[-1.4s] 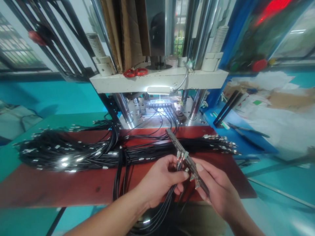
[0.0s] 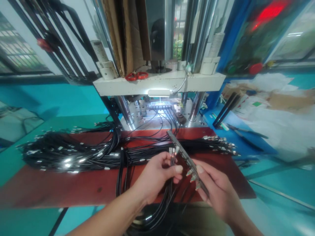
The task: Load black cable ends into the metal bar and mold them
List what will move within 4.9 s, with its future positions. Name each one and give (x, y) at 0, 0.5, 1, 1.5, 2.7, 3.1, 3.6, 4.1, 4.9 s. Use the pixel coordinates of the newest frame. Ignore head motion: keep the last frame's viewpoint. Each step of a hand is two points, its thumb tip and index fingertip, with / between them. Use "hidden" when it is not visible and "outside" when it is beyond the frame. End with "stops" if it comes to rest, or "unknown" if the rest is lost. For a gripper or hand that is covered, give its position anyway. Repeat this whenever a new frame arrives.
small bunch of black cables: (168, 198) (168, 197) (168, 197) (168, 196) (163, 198) (161, 199) (164, 199) stops
left hand: (185, 167)/(178, 163) (180, 166)/(173, 163) (182, 168)/(176, 163) (185, 170)/(176, 165) (175, 159)/(169, 158) (180, 169)/(172, 160) (180, 169)/(177, 163) (179, 171)/(174, 167) (186, 168)/(183, 171)

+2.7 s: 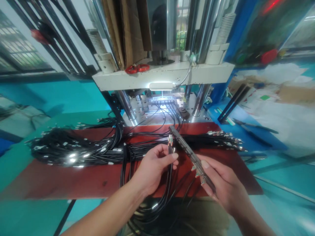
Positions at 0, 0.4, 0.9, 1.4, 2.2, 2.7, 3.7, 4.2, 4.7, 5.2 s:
left hand: (178, 154)/(172, 153) (183, 165)/(175, 156) (183, 165)/(180, 159) (183, 167)/(177, 163) (190, 164)/(187, 167) (189, 163)/(186, 168) (180, 157)/(177, 163) (182, 158)/(179, 164) (169, 149)/(168, 153) (176, 156)/(173, 158)
right hand: (202, 160)/(193, 155) (201, 161)/(191, 155) (201, 161)/(191, 155) (200, 160)/(192, 156) (200, 160)/(192, 155) (199, 163)/(190, 156) (198, 163)/(188, 156) (197, 165)/(187, 157) (198, 162)/(189, 156) (198, 162)/(189, 157)

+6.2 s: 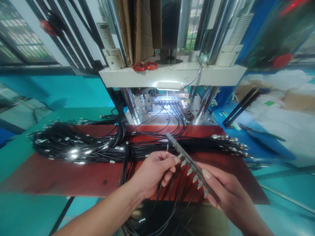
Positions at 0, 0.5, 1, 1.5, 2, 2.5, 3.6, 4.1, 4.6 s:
long metal bar: (192, 165) (189, 166) (192, 165) (190, 166) (188, 167) (186, 169) (176, 168) stops
small bunch of black cables: (171, 198) (170, 200) (171, 199) (170, 199) (169, 200) (168, 202) (176, 186) (172, 175) (172, 175)
long metal bar: (167, 98) (167, 98) (167, 98) (167, 98) (167, 98) (167, 98) (167, 98) (167, 98) (161, 101)
small bunch of black cables: (178, 117) (178, 117) (178, 117) (178, 117) (178, 117) (178, 117) (182, 124) (177, 125) (174, 130)
left hand: (180, 159)/(175, 165) (179, 159)/(174, 164) (156, 146)/(160, 146) (173, 158)/(172, 170) (173, 160)/(171, 171) (173, 159)/(171, 170) (189, 112)/(177, 110) (178, 117)/(169, 108) (177, 118)/(163, 107)
right hand: (202, 170)/(191, 162) (200, 175)/(188, 163) (203, 167)/(193, 160) (200, 169)/(188, 164) (199, 173)/(187, 165) (196, 176)/(184, 164) (187, 178)/(186, 183) (180, 104)/(177, 105) (162, 101)/(163, 99)

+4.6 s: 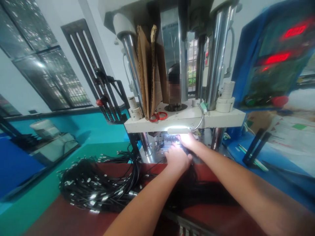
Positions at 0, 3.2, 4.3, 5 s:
long metal bar: (173, 137) (171, 165) stops
small bunch of black cables: (190, 169) (133, 164) (121, 157) (121, 157)
plastic sprue scrap: hidden (192, 156) outside hidden
left hand: (190, 155)/(175, 144) (130, 149)/(127, 147) (161, 217)/(170, 208) (165, 216)/(171, 207)
right hand: (174, 137)/(174, 134) (192, 163)/(196, 156) (303, 195)/outside outside

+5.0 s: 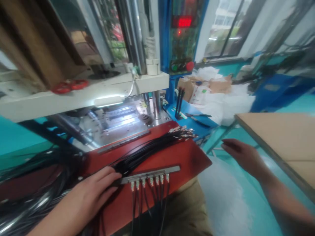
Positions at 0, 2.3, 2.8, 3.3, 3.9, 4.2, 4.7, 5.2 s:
long metal bar: (150, 174) (120, 120) (122, 120) (116, 121) (122, 119) (121, 120) (123, 120) (126, 120)
small bunch of black cables: (150, 205) (133, 126) (136, 128) (116, 149) (118, 149) (119, 146) (120, 146) (123, 142)
left hand: (112, 190)/(119, 179) (110, 121)/(113, 116) (111, 122)/(112, 118) (108, 123)/(112, 116) (113, 119)/(116, 117) (112, 120)/(117, 115) (115, 119)/(118, 116) (118, 119)/(123, 113)
right hand: (219, 149)/(219, 144) (116, 128)/(116, 130) unknown

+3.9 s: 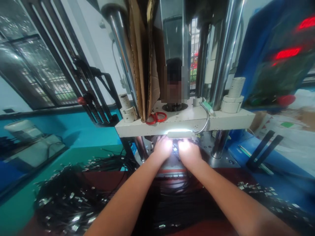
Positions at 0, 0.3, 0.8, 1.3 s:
small bunch of black cables: (175, 182) (176, 180) (177, 181) (181, 177)
left hand: (171, 143)/(173, 141) (171, 144)/(174, 140) (173, 143)/(175, 140) (175, 145)/(180, 140)

